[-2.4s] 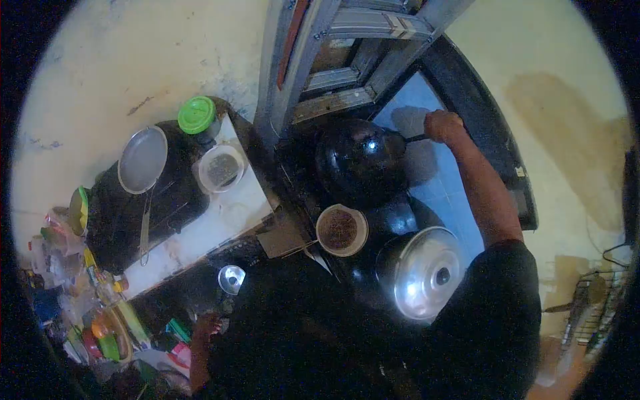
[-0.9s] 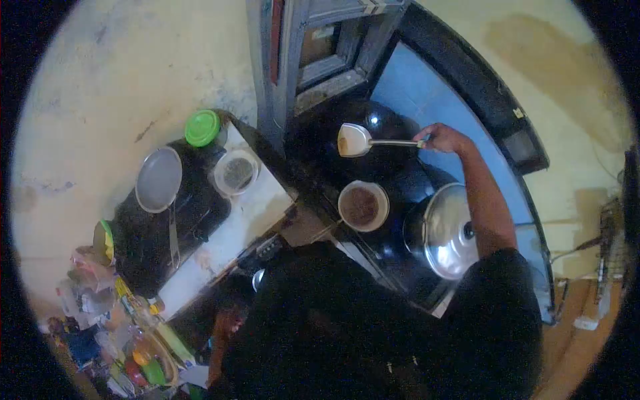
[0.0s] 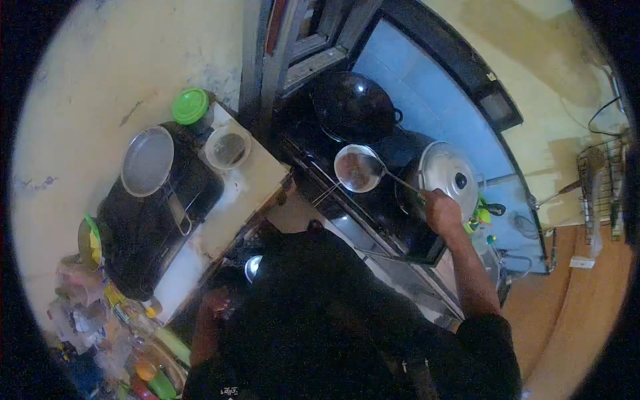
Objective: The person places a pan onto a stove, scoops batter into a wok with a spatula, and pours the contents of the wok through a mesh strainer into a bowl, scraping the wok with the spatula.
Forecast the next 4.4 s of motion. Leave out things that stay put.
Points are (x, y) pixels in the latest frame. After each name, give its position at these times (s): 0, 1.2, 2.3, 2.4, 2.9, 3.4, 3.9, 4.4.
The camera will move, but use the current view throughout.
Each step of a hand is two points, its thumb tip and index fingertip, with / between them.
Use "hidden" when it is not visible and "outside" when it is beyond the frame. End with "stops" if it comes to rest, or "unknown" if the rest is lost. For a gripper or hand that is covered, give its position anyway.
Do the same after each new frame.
metal spatula with green handle: (393, 177) (407, 118) (410, 107) (410, 110) (395, 107) (355, 109) (372, 96) (393, 164)
left hand: (224, 290)/(230, 294) (247, 291)/(250, 291) (259, 299)/(261, 291) (249, 291)/(257, 286) (245, 294)/(253, 288) (251, 300)/(253, 299) (250, 292)/(247, 290) (223, 281)/(230, 286)
right hand: (432, 205)/(424, 192) (422, 111)/(421, 115) (427, 96)/(425, 95) (425, 99)/(426, 98) (417, 101)/(417, 102) (387, 114)/(383, 114) (411, 107)/(403, 103) (433, 182)/(423, 170)

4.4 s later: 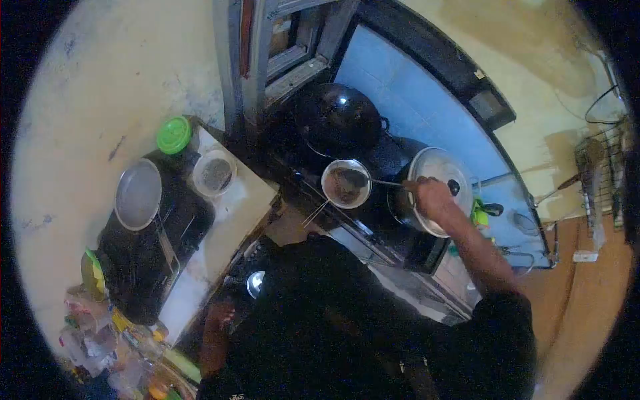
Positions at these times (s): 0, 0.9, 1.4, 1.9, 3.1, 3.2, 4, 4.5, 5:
metal spatula with green handle: (378, 181) (403, 171) (389, 128) (373, 104) (387, 83) (383, 92) (340, 122) (341, 108) (383, 171)
left hand: (224, 302)/(231, 306) (228, 304)/(239, 306) (251, 311)/(257, 311) (261, 317)/(255, 307) (257, 317)/(268, 315) (256, 313)/(266, 313) (265, 335)/(262, 321) (262, 320)/(261, 315) (233, 301)/(244, 306)
right hand: (421, 196)/(410, 185) (442, 183)/(437, 177) (403, 114)/(409, 118) (400, 99)/(398, 95) (402, 64)/(403, 62) (397, 77)/(399, 74) (372, 117)/(370, 117) (379, 108)/(376, 107) (426, 179)/(418, 170)

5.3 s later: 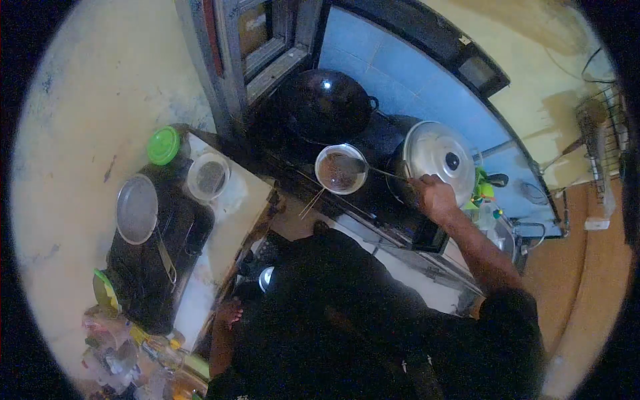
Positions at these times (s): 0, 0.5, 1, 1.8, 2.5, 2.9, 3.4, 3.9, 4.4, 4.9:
metal spatula with green handle: (380, 172) (383, 184) (389, 159) (343, 115) (317, 103) (268, 189) (258, 217) (249, 223) (252, 228) (288, 222)
bowl with wire-handled mesh strainer: (340, 169) (340, 169) (340, 169) (341, 175) (314, 193) (241, 219) (234, 221) stops
left hand: (229, 296)/(239, 299) (262, 270)/(265, 271) (314, 180)/(307, 186) (323, 186)/(317, 189) (296, 209)/(294, 212) (230, 241)/(233, 246) (223, 239)/(226, 241) (215, 244)/(217, 247) (208, 321)/(216, 321) (289, 353)/(293, 353)
right hand: (422, 193)/(414, 182) (418, 207)/(415, 197) (429, 186)/(424, 178) (365, 120)/(367, 122) (357, 120)/(354, 114) (317, 188)/(304, 178) (300, 223)/(283, 215) (290, 241)/(283, 229) (287, 243)/(281, 231) (301, 243)/(297, 233)

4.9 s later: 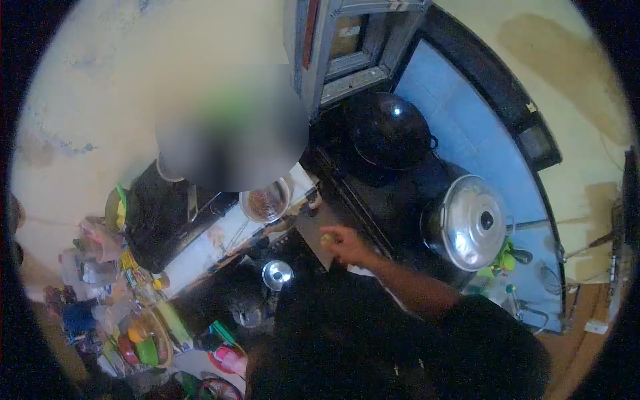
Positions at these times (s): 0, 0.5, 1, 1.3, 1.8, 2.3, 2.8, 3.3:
metal spatula with green handle: (318, 218) (407, 155) (423, 145) (407, 132) (403, 109) (276, 227) (266, 220) (254, 218)
left hand: (260, 342)/(264, 344) (245, 331)/(251, 332) (252, 352)/(252, 349) (267, 340)/(265, 333) (262, 332)/(261, 323) (242, 356)/(247, 357) (258, 379)/(262, 378) (263, 376)/(263, 375)
right hand: (323, 241)/(322, 232) (415, 175)/(408, 174) (442, 147)/(446, 147) (418, 147)/(420, 149) (412, 144)/(415, 132) (303, 245)/(297, 236) (270, 246)/(273, 231) (247, 246)/(260, 231)

